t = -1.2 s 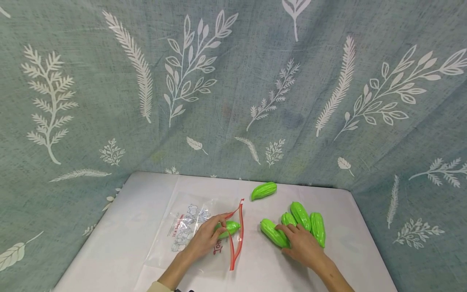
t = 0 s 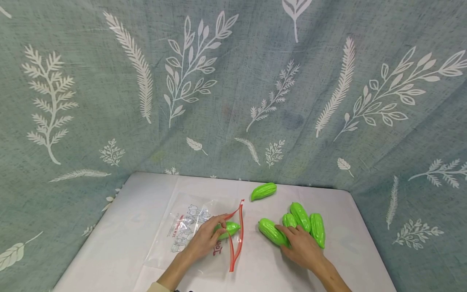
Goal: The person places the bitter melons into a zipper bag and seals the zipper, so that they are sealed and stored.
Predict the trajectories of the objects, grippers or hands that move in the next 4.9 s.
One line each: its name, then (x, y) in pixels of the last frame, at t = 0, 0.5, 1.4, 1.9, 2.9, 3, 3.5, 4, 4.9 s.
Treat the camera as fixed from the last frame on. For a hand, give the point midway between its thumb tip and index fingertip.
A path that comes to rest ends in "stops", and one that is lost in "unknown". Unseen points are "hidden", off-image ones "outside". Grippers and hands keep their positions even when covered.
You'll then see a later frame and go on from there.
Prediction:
green bitter melon: (273, 233) (273, 232) (271, 230) (268, 229) (268, 228) (267, 227) (262, 227) (261, 232) (255, 235)
right hand: (269, 235) (269, 234) (268, 232) (264, 232) (266, 231) (265, 231) (261, 231) (260, 234) (254, 236)

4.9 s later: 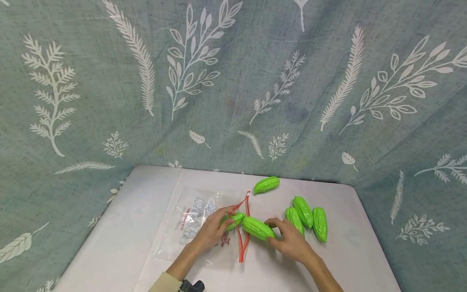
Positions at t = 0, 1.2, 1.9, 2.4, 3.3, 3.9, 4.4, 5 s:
green bitter melon: (258, 229) (252, 226) (250, 223) (249, 222) (247, 220) (246, 220) (245, 221) (240, 226)
right hand: (256, 230) (250, 227) (248, 225) (247, 222) (246, 223) (245, 223) (243, 223) (239, 228)

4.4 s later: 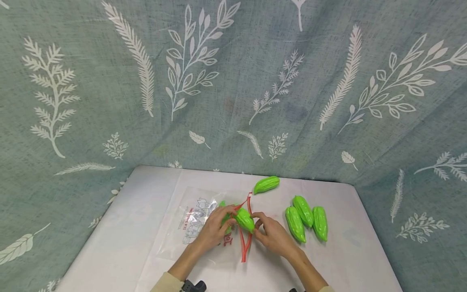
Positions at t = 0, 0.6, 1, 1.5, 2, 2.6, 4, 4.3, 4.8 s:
right hand: (243, 223) (239, 228) (238, 228) (239, 228) (246, 226) (265, 222) (287, 227) stops

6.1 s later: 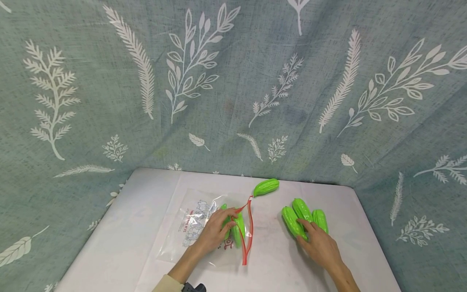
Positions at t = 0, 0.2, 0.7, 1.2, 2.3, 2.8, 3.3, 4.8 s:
green bitter melon: (293, 224) (293, 223) (292, 222) (289, 222) (276, 226) (269, 228) (264, 229) (259, 232)
right hand: (288, 227) (288, 227) (287, 226) (283, 225) (271, 229) (265, 232) (260, 233) (254, 234)

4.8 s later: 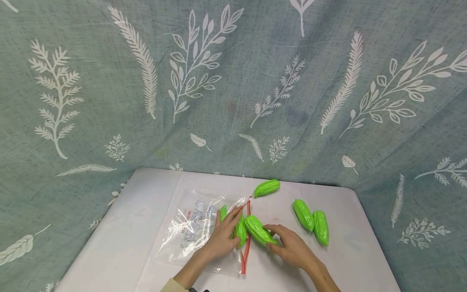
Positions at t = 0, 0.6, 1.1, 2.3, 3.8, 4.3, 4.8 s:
green bitter melon: (224, 221) (224, 221) (224, 221) (219, 222) (216, 223) stops
green bitter melon: (240, 231) (240, 231) (240, 231) (236, 226) (233, 223) stops
green bitter melon: (260, 232) (257, 230) (256, 229) (251, 231) (249, 227) stops
right hand: (255, 234) (253, 234) (250, 232) (247, 234) (242, 232) stops

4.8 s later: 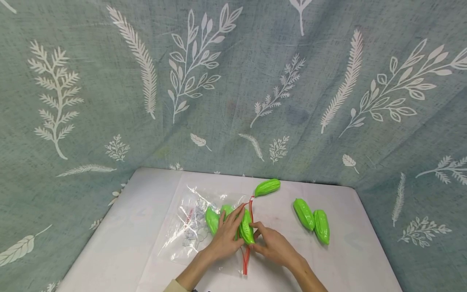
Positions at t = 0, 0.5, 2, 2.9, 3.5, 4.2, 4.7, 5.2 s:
green bitter melon: (230, 222) (228, 222) hidden (222, 223) stops

